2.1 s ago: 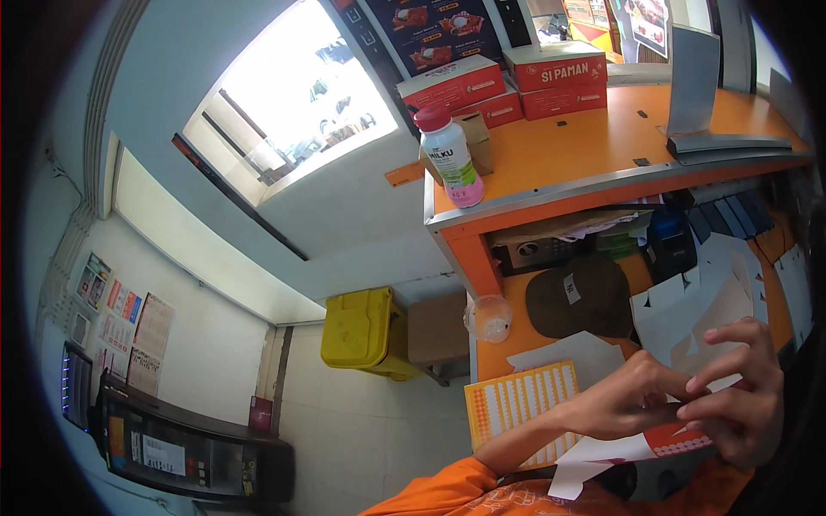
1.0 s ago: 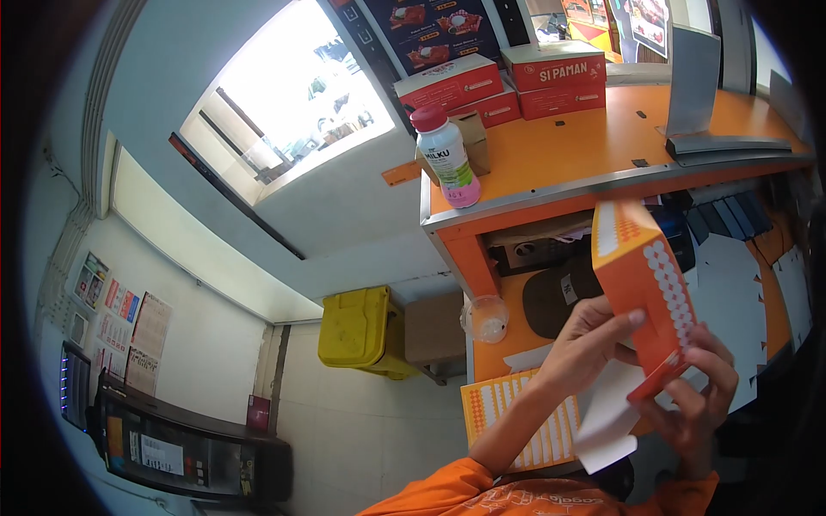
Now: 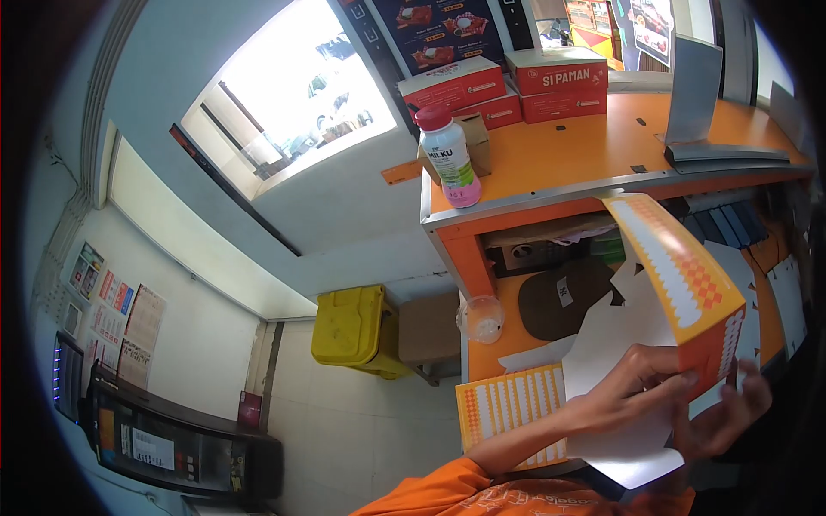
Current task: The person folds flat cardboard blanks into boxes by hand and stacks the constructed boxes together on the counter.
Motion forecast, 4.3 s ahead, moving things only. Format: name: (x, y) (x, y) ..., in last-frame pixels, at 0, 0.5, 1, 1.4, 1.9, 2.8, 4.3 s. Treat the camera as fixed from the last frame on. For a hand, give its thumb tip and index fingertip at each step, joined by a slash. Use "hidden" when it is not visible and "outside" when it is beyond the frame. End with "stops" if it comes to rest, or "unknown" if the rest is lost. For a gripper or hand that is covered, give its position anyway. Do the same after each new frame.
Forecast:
yellow, green and orange cardboard box: (671, 322) (714, 398) (708, 304) (696, 343) (615, 293) (692, 326) (732, 375)
left hand: (686, 381)/(693, 381) (614, 439)/(659, 392) (668, 368)/(677, 351) (683, 348)/(692, 327) (660, 345)/(665, 320) (692, 378)/(694, 371) (697, 397)/(695, 399)
right hand: (694, 393)/(728, 384) (726, 355)/(725, 339) (742, 349)/(762, 326) (647, 428)/(651, 444) (661, 405)/(670, 389) (676, 401)/(700, 396) (762, 373)/(764, 362)

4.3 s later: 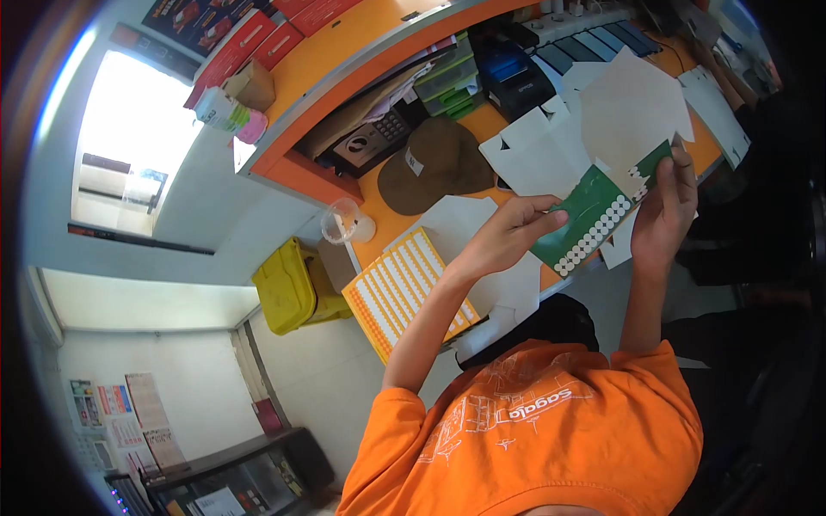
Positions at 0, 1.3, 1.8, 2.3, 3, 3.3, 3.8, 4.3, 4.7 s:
yellow, green and orange cardboard box: (613, 174) (546, 173) (486, 267) (479, 259) (471, 271) (466, 271) (474, 265) stops
left hand: (567, 214)/(576, 217) (410, 252)/(391, 239) (404, 272)/(391, 270) (436, 239)/(429, 240) (433, 229)/(449, 226) (431, 224)/(439, 238) (431, 221)/(441, 242) stops
right hand: (665, 162)/(663, 150) (633, 205)/(624, 195) (549, 298)/(538, 260) (522, 297)/(503, 287) (507, 302)/(487, 301) (497, 321)/(482, 313) (519, 294)/(506, 294) (513, 293)/(499, 295) (511, 303)/(500, 302)

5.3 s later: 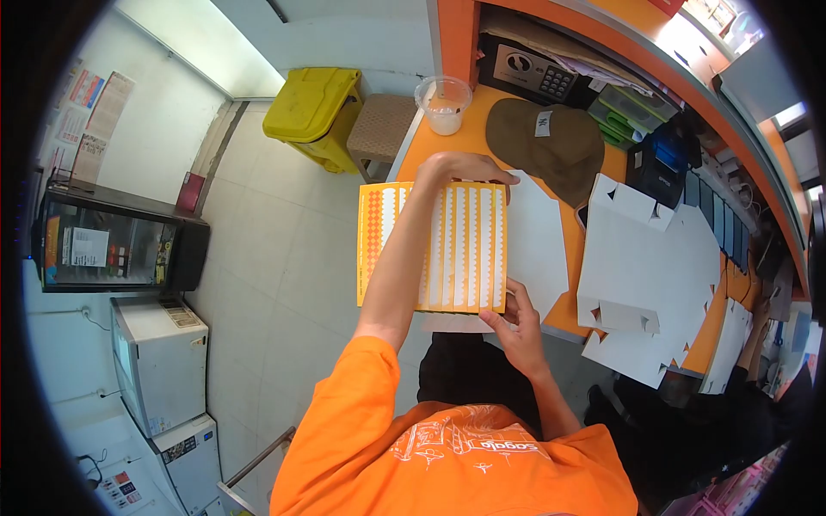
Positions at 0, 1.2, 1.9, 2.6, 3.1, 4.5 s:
left hand: (514, 183)/(500, 202) (519, 185)/(512, 193) (518, 200)/(514, 205) (515, 195)/(509, 206) (511, 192)/(505, 204) (523, 193)/(520, 197)
right hand: (481, 310)/(496, 282) (507, 260)/(501, 245) (476, 292)/(480, 280) (486, 321)/(504, 290) (589, 311)/(616, 300) (601, 317)/(600, 313)

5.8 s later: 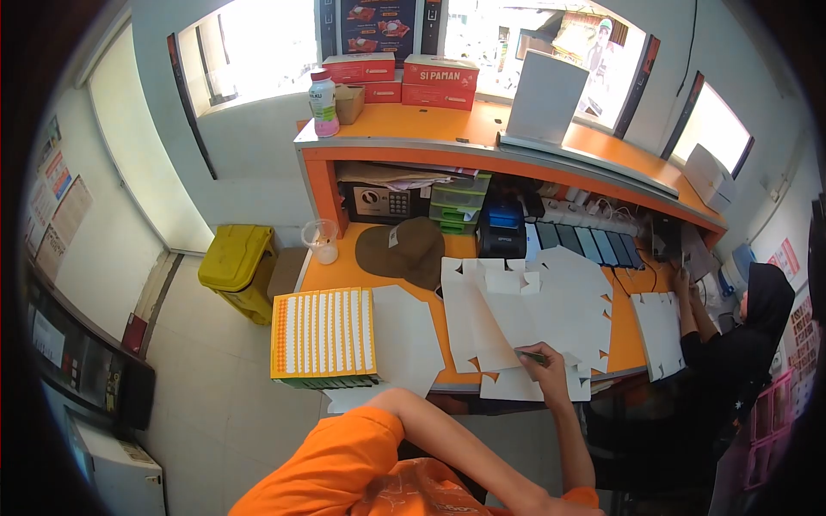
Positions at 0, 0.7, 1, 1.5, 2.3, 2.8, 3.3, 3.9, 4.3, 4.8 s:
yellow, green and orange cardboard box: (516, 316) (515, 321) (501, 322) (462, 317) (379, 305) (453, 319) (487, 412) (456, 306) (455, 356) (469, 344)
right hand: (521, 357)/(520, 354) (515, 369)/(516, 364) (479, 366)/(480, 360) unknown

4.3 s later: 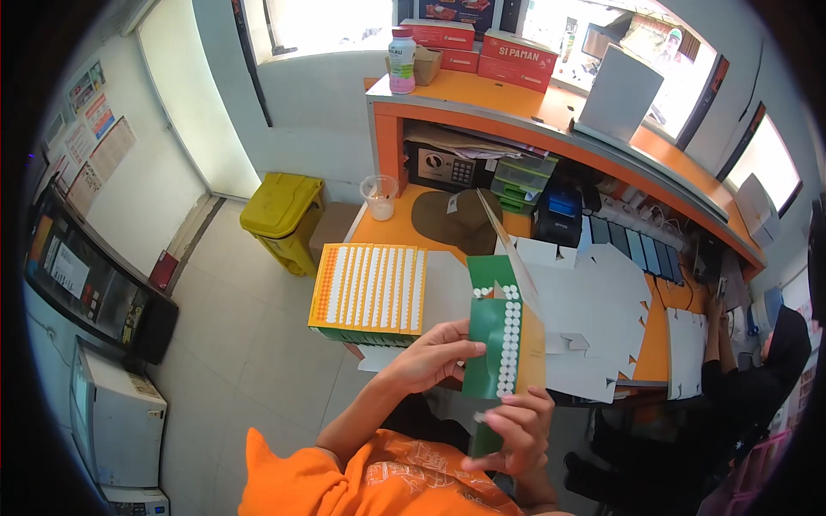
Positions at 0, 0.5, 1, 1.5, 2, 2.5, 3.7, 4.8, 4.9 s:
yellow, green and orange cardboard box: (510, 329) (523, 319) (530, 324) (506, 291) (515, 294) (492, 401) (532, 372) (500, 406) (500, 409)
left hand: (480, 345)/(499, 333) (515, 387)/(531, 378) (519, 380)/(534, 381) (511, 393)/(527, 399) (492, 392)/(501, 386) (486, 441)/(488, 450) (430, 458)/(469, 409) (498, 405)/(508, 396) (497, 408)/(508, 397)
right hand: (450, 461)/(484, 427) (486, 418)/(518, 411) (489, 412)/(513, 412) (496, 407)/(514, 416) (521, 401)/(542, 357) (505, 432)/(500, 410) (612, 350)/(596, 338) (552, 353)/(560, 345) (541, 365)/(548, 354)

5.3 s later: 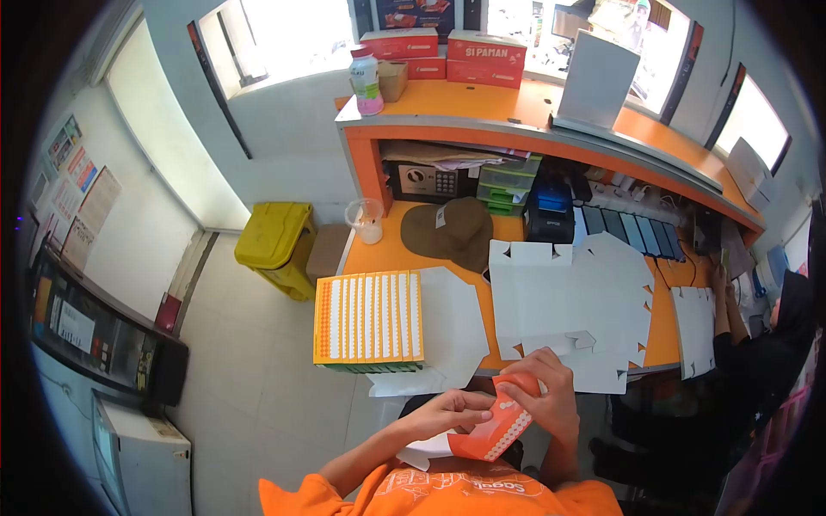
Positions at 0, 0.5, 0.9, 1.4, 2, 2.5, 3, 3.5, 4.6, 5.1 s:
yellow, green and orange cardboard box: (493, 419) (495, 415) (470, 359) (451, 361) (462, 330) (454, 338) (463, 334) (470, 337) (504, 351) (454, 331)
left hand: (491, 414)/(505, 412) (487, 408)/(500, 398) (454, 375)/(458, 334) (427, 341)/(443, 328) (431, 316)/(448, 306) (446, 351)/(455, 340) (474, 389)/(485, 372) (510, 426)/(518, 389) (420, 329)/(428, 335) (430, 271)/(425, 274)
right hand: (503, 391)/(505, 378) (507, 401)/(517, 384) (449, 429)/(484, 405) (448, 434)/(464, 418) (449, 403)/(465, 388) (455, 399)/(459, 385) (476, 398)/(474, 402) (508, 392)/(547, 360) (495, 295)/(498, 297) (422, 294)/(427, 290)

